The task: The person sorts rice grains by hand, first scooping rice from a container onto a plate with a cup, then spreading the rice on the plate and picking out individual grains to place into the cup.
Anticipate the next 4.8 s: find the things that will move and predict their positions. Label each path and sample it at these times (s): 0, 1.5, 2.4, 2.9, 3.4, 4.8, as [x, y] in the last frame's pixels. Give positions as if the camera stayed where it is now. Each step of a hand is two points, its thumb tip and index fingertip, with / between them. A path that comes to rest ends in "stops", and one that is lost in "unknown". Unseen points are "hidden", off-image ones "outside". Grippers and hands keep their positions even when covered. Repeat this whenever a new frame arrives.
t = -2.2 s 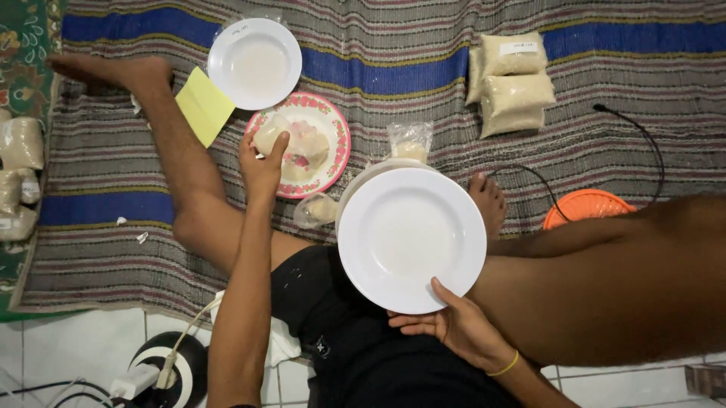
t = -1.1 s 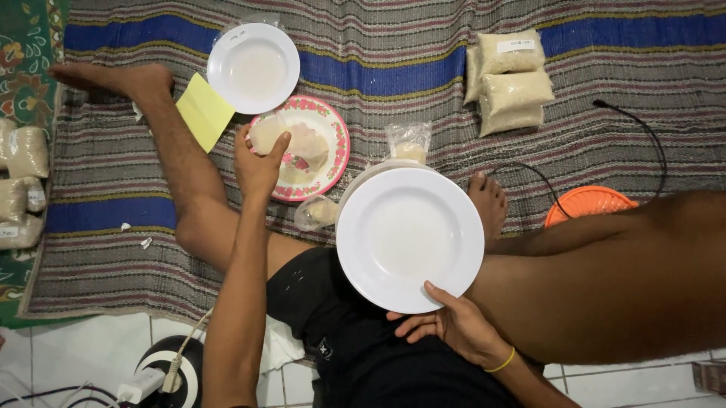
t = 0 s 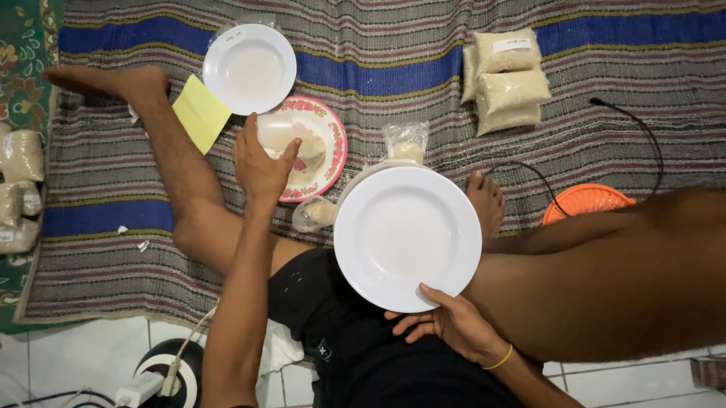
large white plate: [407, 239] [546, 153] [532, 156] [461, 177] [429, 199] [425, 195]
translucent plastic cup: [278, 133] [311, 147] stops
translucent plastic scoop cup: hidden hidden [385, 227] [370, 222] [416, 192] hidden
left hand: [298, 144]/[253, 115] [403, 250]/[384, 214] [402, 230]/[386, 206] [369, 249]/[342, 197] [420, 232]/[395, 180] [412, 275]/[431, 234]
right hand: [426, 288]/[401, 284] [465, 261]/[497, 259] [550, 224]/[528, 192] [512, 221]/[488, 199] [506, 223]/[474, 200] [502, 224]/[472, 201]

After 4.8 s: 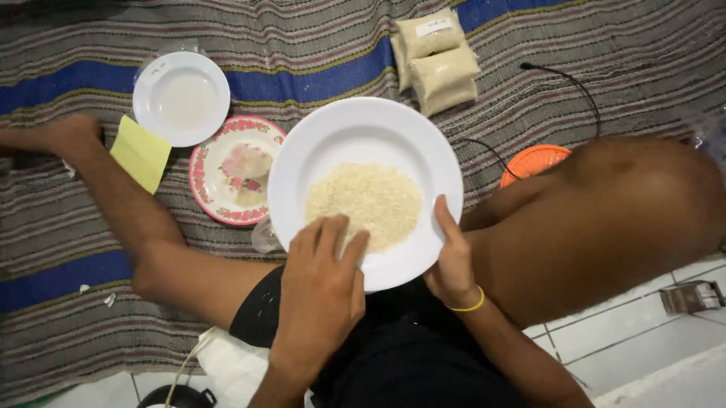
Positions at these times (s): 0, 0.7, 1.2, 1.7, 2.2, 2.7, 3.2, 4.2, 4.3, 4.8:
large white plate: [365, 194] [362, 211] [356, 232] [353, 237] [361, 221] [358, 228] [402, 160] [330, 291] [332, 294] [336, 277]
left hand: [361, 275]/[369, 231] [364, 266]/[370, 229] [372, 279]/[384, 247] [364, 261]/[375, 226] [362, 269]/[367, 236] [376, 271]/[383, 231] [385, 255]/[386, 224] [371, 324]/[369, 279] [360, 317]/[359, 277] [356, 327]/[358, 288]
right hand: [439, 207]/[413, 191] [433, 213]/[414, 193] [434, 217]/[428, 194] [433, 215]/[408, 213] [437, 210]/[411, 200] [434, 215]/[410, 206] [451, 203]/[426, 177] [391, 265]/[372, 261] [392, 266]/[374, 261] [400, 259]/[382, 253]

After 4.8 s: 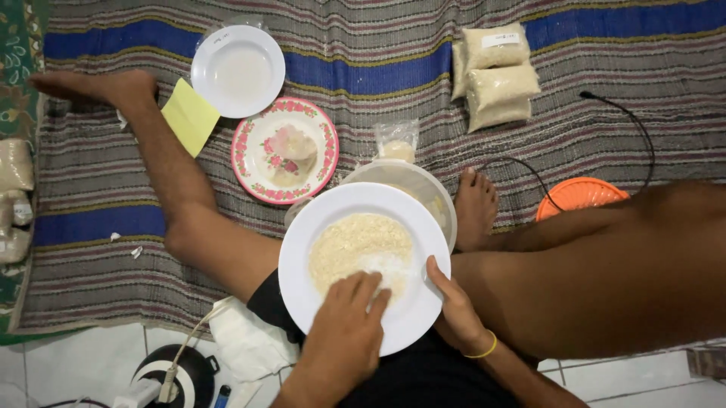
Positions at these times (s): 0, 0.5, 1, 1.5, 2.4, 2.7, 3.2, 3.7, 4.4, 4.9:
large white plate: [364, 270] [396, 226] [415, 209] [428, 202] [414, 211] [403, 205] [410, 198] stops
left hand: [380, 323]/[389, 285] [407, 291]/[424, 254] [406, 256]/[418, 224] [417, 291]/[429, 256] [409, 274]/[417, 249] [380, 261]/[386, 242] [361, 247]/[363, 223] [388, 246]/[393, 215] [401, 230]/[398, 222] [405, 230]/[402, 221]
right hand: [433, 264]/[411, 254] [468, 247]/[439, 227] [484, 243]/[454, 219] [486, 246]/[462, 222] [472, 249]/[450, 222] [454, 247]/[437, 217] [442, 266]/[444, 237] [454, 254]/[444, 220] [451, 257]/[437, 228] [457, 253]/[443, 224]

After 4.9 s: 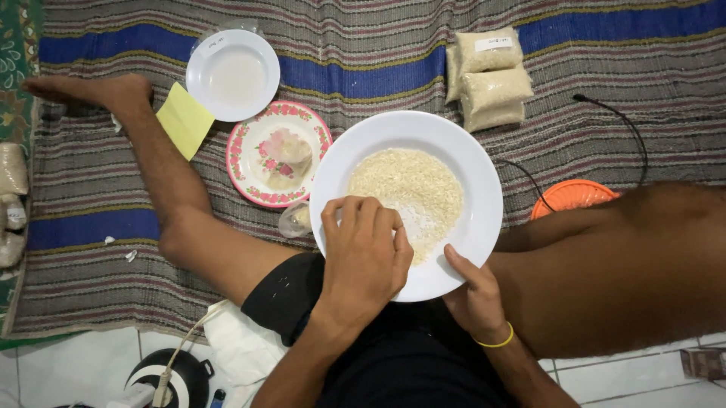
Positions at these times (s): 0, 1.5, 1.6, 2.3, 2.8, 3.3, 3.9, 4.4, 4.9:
large white plate: [406, 206] [427, 186] [427, 185] [422, 189] [435, 185] [429, 190] [428, 189] [441, 186] [439, 186]
left hand: [401, 233]/[398, 224] [304, 212]/[306, 215] [308, 212]/[311, 216] [311, 214]/[314, 219] [323, 218]/[329, 224] [334, 219]/[339, 224] [334, 218]/[339, 222] [302, 227]/[314, 235] [277, 224]/[276, 226]
right hand: [453, 256]/[439, 227] [471, 237]/[452, 208] [471, 236]/[452, 207] [467, 238]/[447, 210] [470, 235]/[455, 205] [468, 235]/[453, 209] [467, 236]/[452, 209] [480, 234]/[463, 205] [480, 234]/[464, 204]

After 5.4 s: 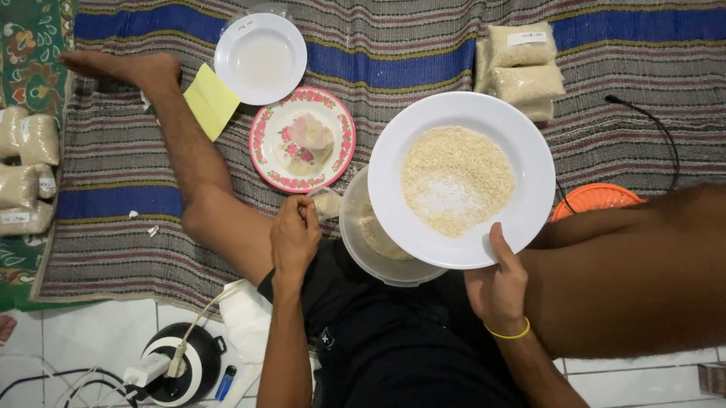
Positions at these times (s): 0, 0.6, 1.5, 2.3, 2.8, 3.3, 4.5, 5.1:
large white plate: [462, 180] [441, 190] [429, 207] [427, 207] [426, 207] [460, 183] [430, 212] [416, 212]
left hand: [311, 208]/[309, 206] [377, 233]/[376, 219] [419, 223]/[431, 211] [425, 224]/[430, 222] [422, 223]/[416, 221] [313, 206]/[311, 210] [420, 214]/[441, 182] [455, 218]/[456, 210]
right hand: [502, 230]/[487, 199] [506, 227]/[480, 203] [510, 232]/[477, 207] [505, 231]/[473, 208] [503, 231]/[473, 210] [527, 226]/[495, 199] [509, 236]/[475, 213] [500, 231]/[465, 210]

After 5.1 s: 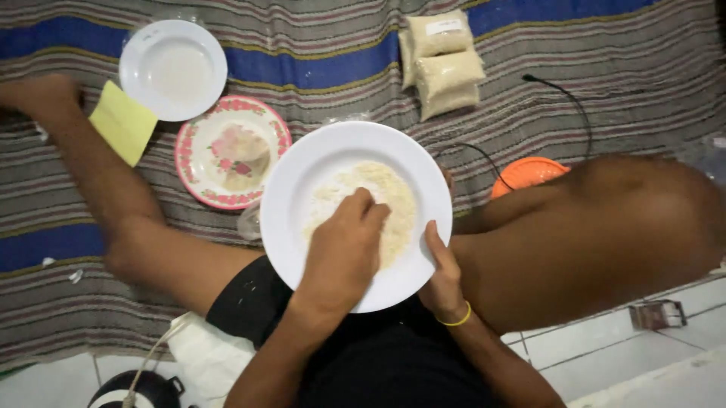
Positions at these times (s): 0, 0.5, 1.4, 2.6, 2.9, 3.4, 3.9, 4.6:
large white plate: [356, 216] [357, 218] [362, 229] [367, 216] [367, 222] [371, 215] stops
left hand: [388, 221]/[389, 212] [383, 228]/[391, 215] [375, 228]/[382, 212] [381, 249]/[386, 226] [415, 232]/[393, 186] [383, 233]/[385, 201] [387, 226]/[387, 190] [382, 255]/[386, 220]
right hand: [438, 225]/[404, 209] [440, 228]/[404, 211] [445, 230]/[411, 216] [449, 231]/[420, 214] [451, 229]/[418, 211] [454, 226]/[416, 209] [453, 228]/[419, 211] [456, 225]/[424, 206]

